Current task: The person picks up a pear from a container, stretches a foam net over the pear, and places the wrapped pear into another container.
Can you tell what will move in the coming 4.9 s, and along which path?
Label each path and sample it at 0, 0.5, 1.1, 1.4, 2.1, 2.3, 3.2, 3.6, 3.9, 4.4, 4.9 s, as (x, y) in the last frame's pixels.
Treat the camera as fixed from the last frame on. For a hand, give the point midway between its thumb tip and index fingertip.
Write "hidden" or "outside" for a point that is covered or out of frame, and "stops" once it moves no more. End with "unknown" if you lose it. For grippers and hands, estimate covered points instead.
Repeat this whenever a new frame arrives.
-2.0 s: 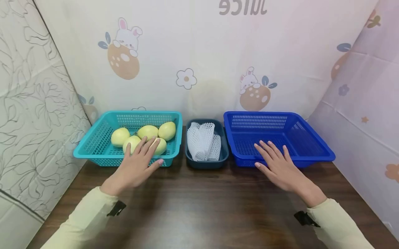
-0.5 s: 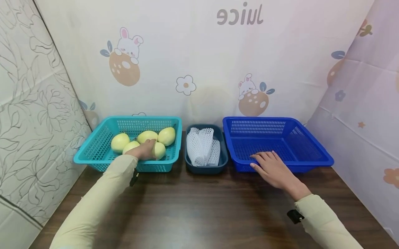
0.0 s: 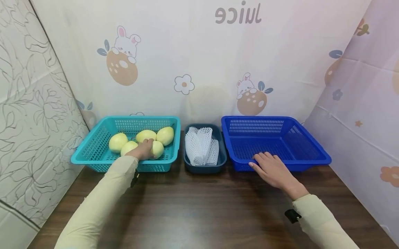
yellow pear: (155, 149) (156, 150) (157, 150) (156, 148) (159, 139) (161, 138) (192, 150) (196, 154) (197, 154) (197, 154) (199, 156)
left hand: (160, 148) (162, 149) (163, 150) (162, 148) (165, 139) (168, 138) (199, 149) (204, 152) (204, 154) (201, 154) (204, 156)
right hand: (258, 163) (258, 163) (258, 163) (258, 163) (256, 159) (250, 155) (201, 151) (198, 155) (199, 155) (203, 154) (207, 155)

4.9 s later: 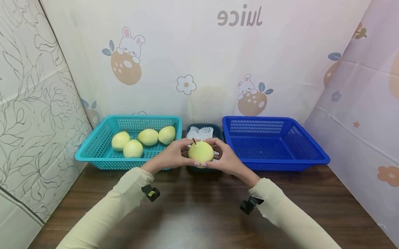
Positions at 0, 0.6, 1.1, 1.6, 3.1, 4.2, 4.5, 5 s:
yellow pear: (201, 154) (203, 163) (205, 172) (203, 178) (203, 182) stops
white foam net sleeve: (206, 135) (206, 135) (206, 135) (206, 135) (206, 135) (202, 147) stops
left hand: (206, 154) (209, 163) (212, 175) (211, 180) stops
right hand: (208, 153) (211, 163) (213, 173) (211, 180) (214, 177) (202, 137) (199, 142) (198, 138)

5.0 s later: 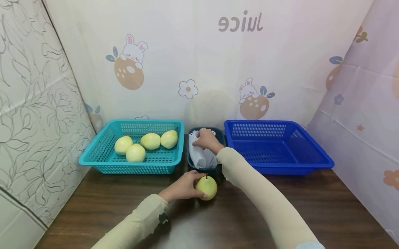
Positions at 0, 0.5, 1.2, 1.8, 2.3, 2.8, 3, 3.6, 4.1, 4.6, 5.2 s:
white foam net sleeve: (203, 151) (198, 147) (197, 136) (204, 142) (208, 148) (210, 152) (210, 153) (212, 151) (213, 145) (209, 148) (206, 149)
left hand: (213, 186) (212, 187) (213, 187) (213, 187) (212, 187) (212, 187) (212, 187) (210, 178) (207, 166) (204, 158) (199, 152)
right hand: (200, 142) (200, 136) (205, 125) (216, 130) (222, 137) (225, 143) (225, 144) (228, 142) (230, 138) (225, 143) (221, 148)

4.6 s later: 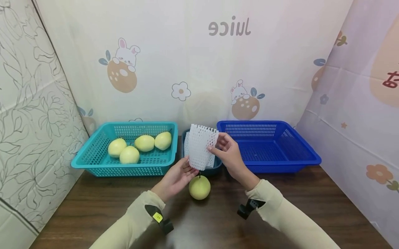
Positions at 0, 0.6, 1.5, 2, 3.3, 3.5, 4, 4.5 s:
white foam net sleeve: (202, 147) (199, 148) (204, 158) (198, 162) (200, 177) (200, 178) (200, 180) (200, 183)
left hand: (197, 157) (192, 151) (202, 155) (202, 158) (197, 168) (197, 170) (196, 173) (197, 177)
right hand: (217, 142) (213, 147) (207, 156) (209, 158) (209, 169) (209, 172) (210, 175) (212, 176)

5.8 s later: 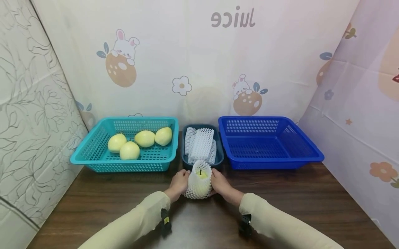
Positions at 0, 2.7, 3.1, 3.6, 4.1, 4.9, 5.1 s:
yellow pear: (200, 184) (203, 173) (205, 164) (230, 132) (237, 118) (240, 125) (240, 127)
white foam net sleeve: (200, 182) (202, 174) (204, 165) (228, 131) (235, 118) (236, 125) (236, 126)
right hand: (214, 176) (206, 172) (211, 163) (234, 132) (243, 119) (247, 125) (247, 127)

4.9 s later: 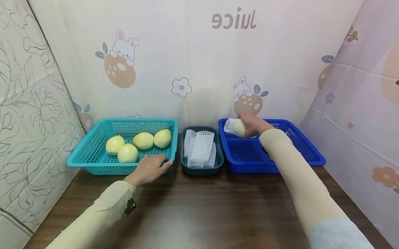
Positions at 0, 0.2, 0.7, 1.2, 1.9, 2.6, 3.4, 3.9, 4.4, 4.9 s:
yellow pear: (240, 127) (240, 129) (240, 136) (239, 140) (240, 139) (246, 140) stops
white foam net sleeve: (236, 127) (236, 129) (236, 136) (235, 141) (236, 139) (242, 140) stops
left hand: (175, 163) (175, 164) (175, 165) (175, 165) (175, 165) (175, 165) (174, 166) (169, 156) (142, 147) (133, 149)
right hand: (248, 128) (247, 130) (247, 136) (244, 138) (244, 137) (243, 134) (239, 161) (239, 164) stops

